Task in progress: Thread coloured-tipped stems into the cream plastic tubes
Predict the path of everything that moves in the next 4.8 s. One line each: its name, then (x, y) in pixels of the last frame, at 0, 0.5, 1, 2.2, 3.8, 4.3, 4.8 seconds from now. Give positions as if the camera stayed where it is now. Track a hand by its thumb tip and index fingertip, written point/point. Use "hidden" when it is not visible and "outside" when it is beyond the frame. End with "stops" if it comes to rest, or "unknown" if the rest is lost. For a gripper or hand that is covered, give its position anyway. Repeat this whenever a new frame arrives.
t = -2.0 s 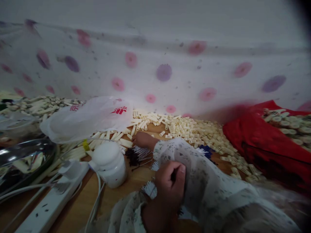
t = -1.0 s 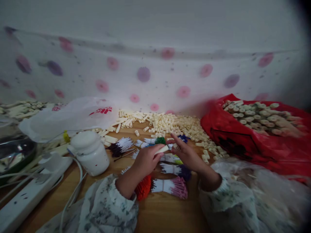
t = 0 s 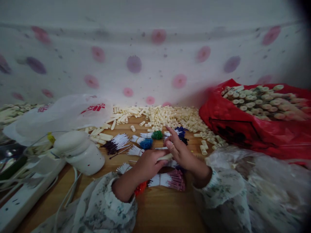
cream slotted plastic tube: (164, 157) (171, 161) (169, 161) (170, 161) (168, 158) (166, 156) (164, 155)
left hand: (168, 161)/(173, 157) (171, 166)/(178, 162) (172, 165)/(169, 169) (172, 165)/(168, 170) (169, 163)/(165, 161) stops
right hand: (167, 142)/(166, 127) (176, 135)/(168, 130) (174, 136)/(166, 130) (182, 133)/(172, 127) (172, 157)/(176, 156) (171, 155)/(176, 153) (170, 148)/(174, 148)

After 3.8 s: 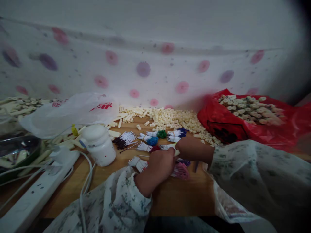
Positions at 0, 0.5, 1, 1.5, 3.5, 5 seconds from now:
cream slotted plastic tube: (174, 152) (172, 151) (171, 149) (170, 148) (149, 139) (164, 144)
left hand: (176, 156)/(172, 155) (176, 154)/(170, 154) (176, 152)/(171, 153) (176, 150)/(172, 153) (155, 142)/(156, 143) (172, 144)/(168, 149)
right hand: (177, 152)/(181, 151) (177, 149)/(181, 148) (176, 144)/(179, 144) (175, 145)/(177, 144) (130, 121)/(130, 123) (211, 147)/(209, 141)

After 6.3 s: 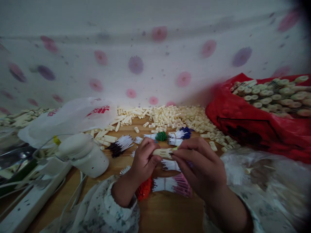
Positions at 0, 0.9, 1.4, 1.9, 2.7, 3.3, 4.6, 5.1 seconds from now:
cream slotted plastic tube: (162, 153) (164, 150) (126, 135) (130, 135) (158, 144) (152, 145) (153, 153) (158, 158)
green-tipped stem: hidden hidden hidden hidden hidden (164, 141) (202, 172) (170, 164)
left hand: (161, 158)/(161, 154) (166, 154)/(159, 151) (135, 133)/(136, 139) (136, 134)/(139, 138) (158, 148)/(158, 143) (162, 148)/(161, 151) (164, 148)/(164, 150) (167, 156)/(167, 157)
right hand: (177, 155)/(173, 154) (175, 149)/(173, 154) (168, 133)/(165, 136) (156, 136)/(158, 133) (172, 128)/(172, 129) (170, 146)/(167, 138) (211, 179)/(207, 177) (179, 170)/(174, 171)

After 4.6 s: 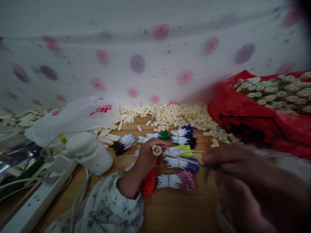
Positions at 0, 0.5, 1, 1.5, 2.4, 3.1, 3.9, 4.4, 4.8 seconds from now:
cream slotted plastic tube: (156, 150) (162, 156) (165, 155) (169, 150) (167, 145) (141, 131) (159, 144) (155, 144) (155, 152)
green-tipped stem: (209, 167) (176, 160) (169, 154) (173, 149) (168, 146) hidden hidden hidden hidden
left hand: (168, 145)/(168, 148) (170, 153)/(170, 154) (170, 152)/(171, 152) (170, 152)/(170, 147) (168, 149)/(164, 143) (144, 136)/(147, 135) (157, 145)/(163, 143) (169, 149)/(168, 155) (163, 143)/(164, 149)
right hand: (218, 173)/(214, 171) (185, 166)/(180, 166) (178, 166)/(172, 161) (182, 150)/(178, 150) (176, 147)/(175, 150) (154, 140)/(155, 141) (175, 145)/(171, 146) (173, 146)/(171, 145) unknown

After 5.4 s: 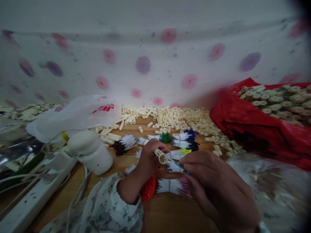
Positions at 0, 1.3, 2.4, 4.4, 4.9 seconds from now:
cream slotted plastic tube: (161, 156) (169, 149) hidden (163, 153) (166, 157)
light-blue-tipped stem: (176, 164) (172, 150) hidden hidden hidden
dark-red-tipped stem: hidden hidden hidden (202, 166) (181, 161)
left hand: (167, 150)/(167, 156) (170, 151)/(168, 143) unknown
right hand: (186, 175)/(181, 171) (182, 151)/(179, 152) (156, 155)/(156, 157) (229, 187)/(229, 174) (191, 177)/(186, 170)

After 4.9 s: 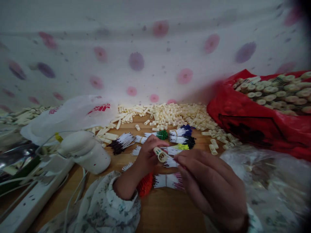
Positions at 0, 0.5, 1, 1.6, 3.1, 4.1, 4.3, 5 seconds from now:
cream slotted plastic tube: (160, 154) (158, 152) (162, 151) (163, 146) (162, 153) (152, 149) (154, 150) (164, 149)
dark-red-tipped stem: (172, 157) (169, 156) (166, 152) (164, 146) hidden hidden hidden hidden
orange-tipped stem: hidden hidden hidden hidden (170, 149) (178, 165) (181, 171) (170, 150)
left hand: (167, 151)/(169, 148) (163, 149)/(163, 146) (160, 156)/(166, 143) (161, 149)/(159, 139) (155, 149)/(163, 148) (161, 144)/(160, 149) (162, 146)/(161, 150) (159, 152)/(164, 140)
right hand: (182, 172)/(175, 166) (178, 164)/(171, 160) (178, 156)/(175, 155) (176, 152)/(170, 151) (175, 151)/(174, 154) unknown

